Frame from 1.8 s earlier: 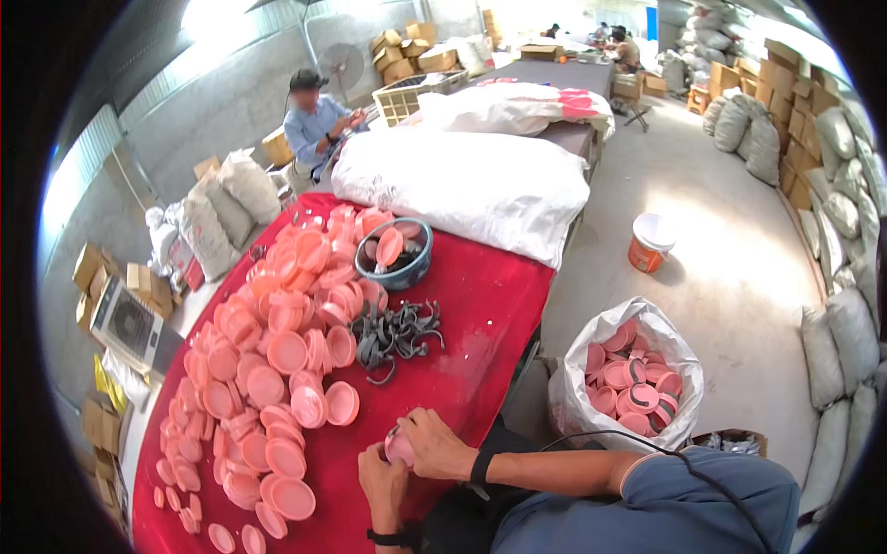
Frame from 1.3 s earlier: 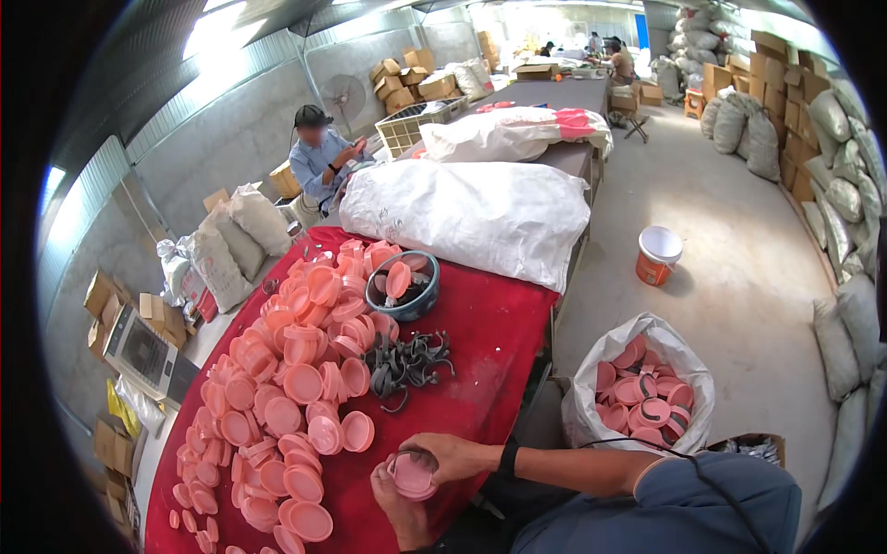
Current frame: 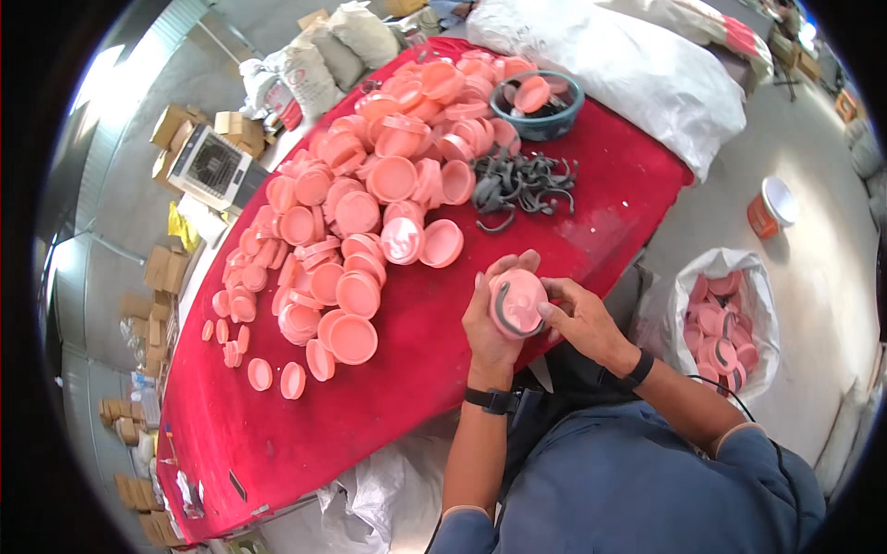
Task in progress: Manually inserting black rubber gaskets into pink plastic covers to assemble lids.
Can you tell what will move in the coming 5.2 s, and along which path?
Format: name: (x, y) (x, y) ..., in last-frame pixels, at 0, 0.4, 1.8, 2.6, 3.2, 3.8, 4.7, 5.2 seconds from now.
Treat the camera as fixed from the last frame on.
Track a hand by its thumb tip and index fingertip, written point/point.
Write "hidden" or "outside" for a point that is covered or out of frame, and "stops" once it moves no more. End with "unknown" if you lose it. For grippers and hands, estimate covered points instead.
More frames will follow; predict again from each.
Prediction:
pink plastic lid: (518, 303) (595, 297) hidden hidden hidden hidden hidden hidden
dark curved clip: (503, 317) (617, 288) hidden hidden hidden hidden hidden hidden
pink plastic lid: (441, 244) (441, 244) (456, 312) (472, 301) stops
dark curved clip: hidden hidden (498, 220) (493, 268) (485, 276) stops
left hand: (467, 274)/(510, 250) (544, 256)/(570, 245) (429, 304)/(434, 297) (470, 291)/(453, 274) (467, 285)/(461, 282) (467, 284)/(463, 275) stops
right hand: (546, 299)/(540, 289) (605, 298)/(580, 299) (499, 238)/(487, 224) (484, 256)/(479, 254) (481, 270)/(480, 265) (481, 271)/(480, 269) (505, 314)/(497, 308) (502, 310)/(490, 309)

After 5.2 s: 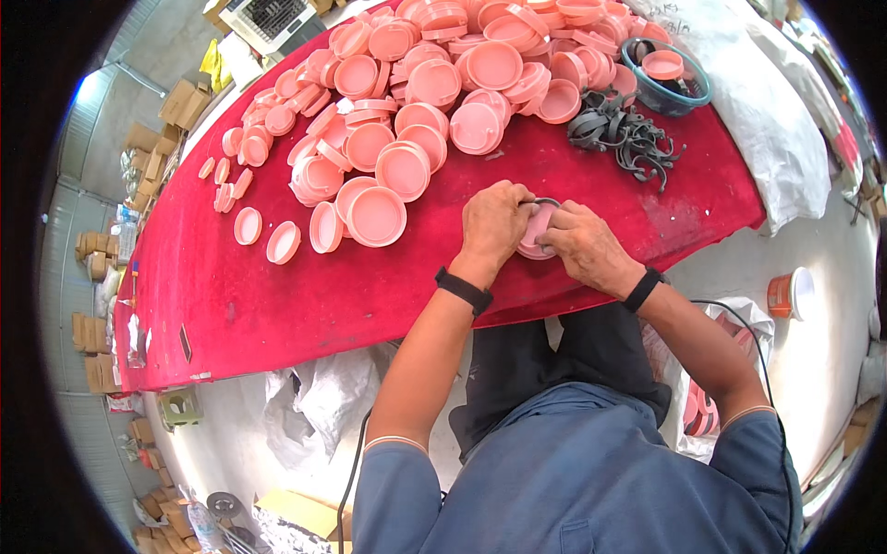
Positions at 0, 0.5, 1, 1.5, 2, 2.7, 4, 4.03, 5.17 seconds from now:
pink plastic lid: (538, 231) (536, 221) (549, 216) (548, 213) (583, 219) hidden hidden hidden hidden
dark curved clip: (552, 205) (560, 206) (576, 209) (567, 216) (597, 222) hidden hidden hidden hidden
pink plastic lid: (376, 216) (376, 216) (376, 216) (376, 216) (376, 216) (376, 216) (380, 213) (380, 214) (436, 231)
dark curved clip: hidden hidden hidden hidden hidden hidden (526, 201) (525, 202) (613, 177)
left hand: (532, 209)/(528, 198) (514, 202)/(537, 207) (528, 207)/(545, 214) (534, 205)/(552, 210) (529, 188)/(593, 204) (573, 157)/(587, 127) (389, 216)/(370, 198) (383, 216)/(359, 197) (409, 210)/(441, 205)
right hand: (556, 249)/(545, 243) (557, 249)/(559, 225) (549, 233)/(583, 205) (557, 228)/(565, 196) (579, 249)/(603, 199) (745, 374)/(752, 364) (532, 214)/(527, 195) (531, 211)/(526, 195) (605, 181)/(602, 170)

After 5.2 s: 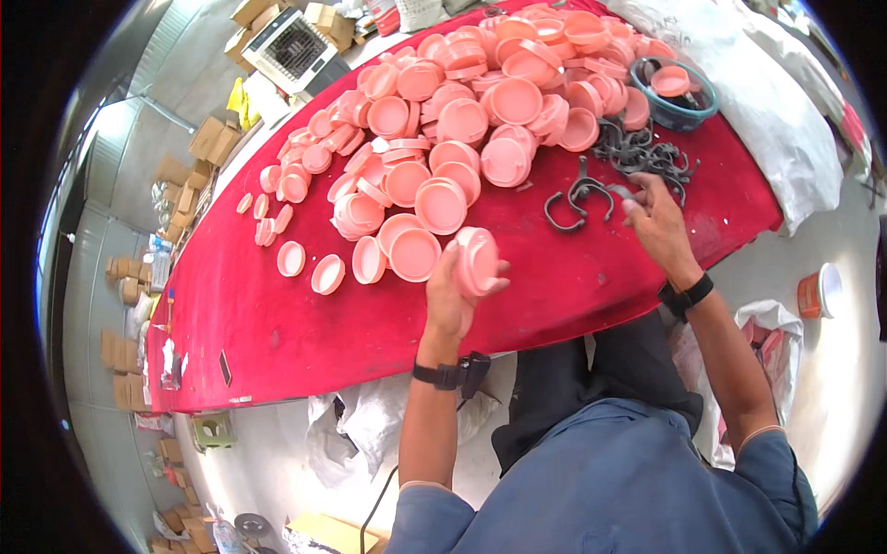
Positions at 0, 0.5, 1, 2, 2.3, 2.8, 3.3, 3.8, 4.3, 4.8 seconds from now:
pink plastic lid: (475, 260) (524, 269) (535, 273) (534, 276) (533, 275) (536, 278) (535, 277) stops
dark curved clip: (635, 198) (622, 254) (543, 246) (538, 253) (535, 252) (539, 256) (549, 249) (546, 250) (545, 250) (542, 244)
left hand: (449, 242)/(478, 236) (498, 254)/(485, 246) (522, 256)/(515, 249) (525, 252)/(519, 246) (520, 252)/(517, 244) (524, 255)/(521, 249) (528, 253)/(523, 248) (527, 253)/(522, 248) (526, 255)/(521, 250) (527, 249)/(521, 242)
right hand: (628, 202)/(625, 192) (617, 244)/(616, 233) (540, 239)/(540, 233) (541, 249)/(542, 247) (539, 251)/(542, 249) (545, 252)/(545, 250) (560, 281)/(548, 278) (552, 296)/(542, 287) stops

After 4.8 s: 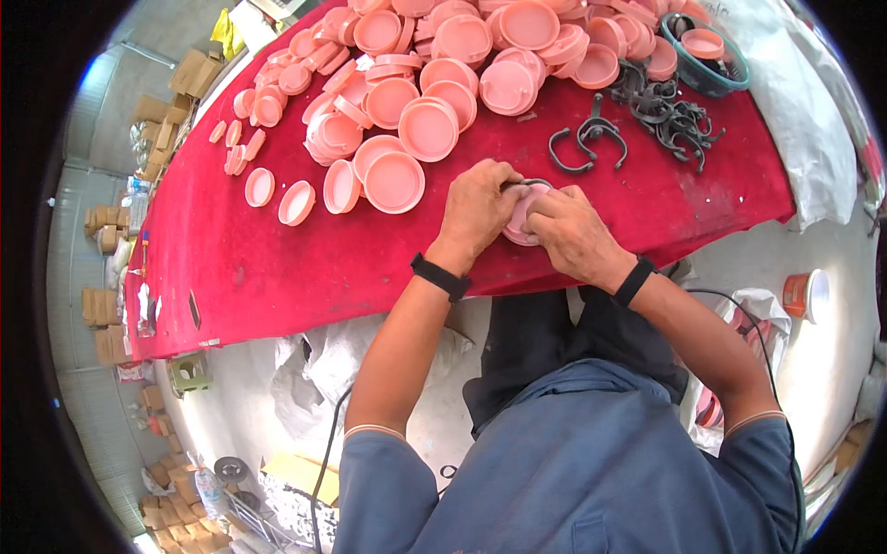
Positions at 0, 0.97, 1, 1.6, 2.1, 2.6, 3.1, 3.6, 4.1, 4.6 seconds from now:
pink plastic lid: (527, 215) (560, 203) (559, 201) (607, 240) (726, 380) hidden hidden hidden hidden hidden
dark curved clip: (542, 184) (572, 215) (571, 213) (592, 236) hidden hidden hidden hidden hidden hidden
pink plastic lid: (394, 181) (394, 181) (394, 181) (394, 181) (394, 181) (394, 181) (402, 184) (533, 218) (539, 228) (554, 208)
dark curved clip: (556, 158) (556, 158) (556, 158) (556, 158) (567, 157) (595, 213) (634, 219) (635, 220) (631, 235) (579, 181)
left hand: (524, 187)/(517, 178) (530, 191)/(553, 201) (530, 191)/(553, 201) (589, 230)/(605, 224) (561, 178)/(564, 158) (587, 224)/(591, 231) (386, 210)/(399, 156) (531, 204)/(518, 199) (523, 253)/(540, 193) (551, 222)/(525, 176)
right hand: (544, 237)/(535, 233) (560, 226)/(576, 207) (560, 227)/(574, 209) (621, 241)/(617, 205) (750, 374)/(759, 365) (587, 245)/(593, 197) (625, 233)/(627, 196) (624, 221)/(621, 183) (618, 217)/(612, 214) (572, 163)/(571, 160)

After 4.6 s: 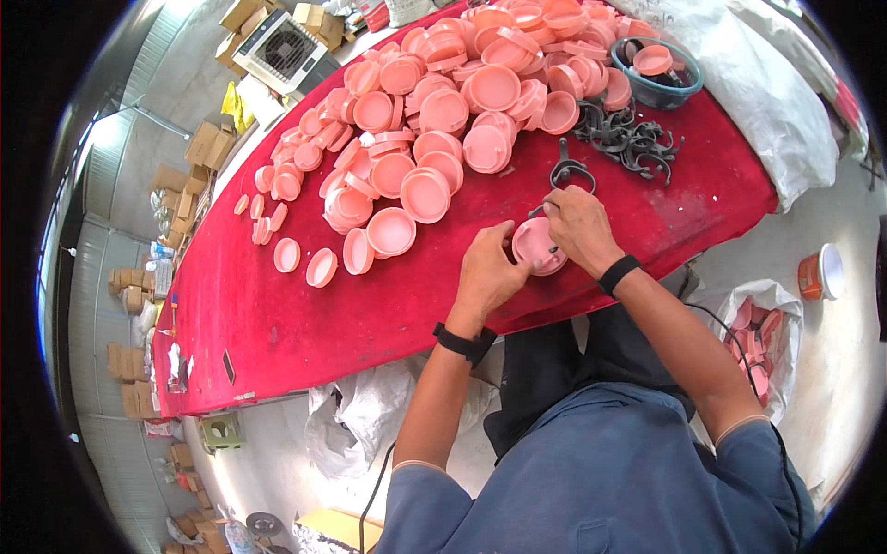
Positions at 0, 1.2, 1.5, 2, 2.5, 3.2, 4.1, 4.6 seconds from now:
dark curved clip: (553, 219) (543, 224) (543, 224) (540, 226) (550, 222) (550, 223) (548, 221) (522, 240)
left hand: (539, 259)/(512, 223) (528, 229)/(519, 221) (527, 228)/(518, 221) (527, 227)/(520, 225) (529, 226)/(523, 223) (535, 230)/(528, 227) (558, 265)/(523, 224) (542, 253)/(524, 221)
right hand: (549, 204)/(550, 201) (541, 220)/(545, 217) (542, 220)/(544, 218) (552, 230)/(546, 225) (566, 255)/(557, 253) (564, 262)/(554, 258) (560, 227)/(562, 215) (531, 247)/(531, 231)

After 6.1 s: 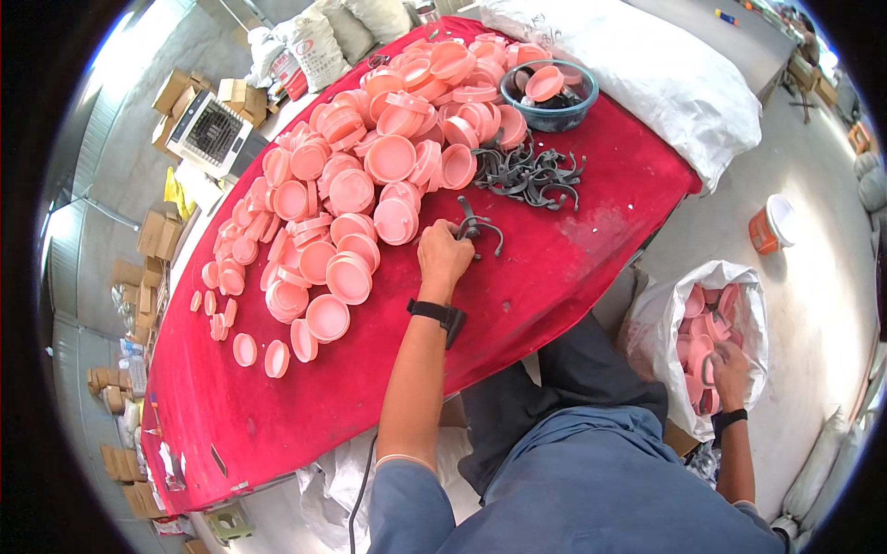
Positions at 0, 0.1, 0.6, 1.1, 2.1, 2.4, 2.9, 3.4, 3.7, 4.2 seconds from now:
pink plastic lid: (349, 278) (349, 278) (349, 278) (349, 278) (423, 305) (421, 331) (427, 340) (437, 319) (438, 323) (438, 327)
dark curved clip: (470, 222) (465, 219) (400, 265) (487, 320) (531, 305) (526, 298) (514, 306) (499, 296) (457, 301) (436, 306)
dark curved clip: (492, 231) (474, 227) (443, 255) (426, 256) stops
left hand: (466, 239)/(454, 228) (447, 239)/(434, 234) (401, 267)/(396, 260) (494, 340)/(479, 316) (438, 318)/(399, 292) (435, 349)/(387, 310) (429, 366)/(422, 311) (455, 345)/(414, 304) (457, 343)/(419, 311) (425, 322)/(414, 309)
right hand: (717, 355)/(719, 345) (703, 333)/(704, 324) (521, 295)/(516, 274) (497, 330)/(482, 309) (533, 304)/(519, 288) (518, 289)/(514, 291) (508, 297)/(500, 287) (491, 287)/(494, 284) (452, 289)/(452, 286) (432, 301)/(436, 294)

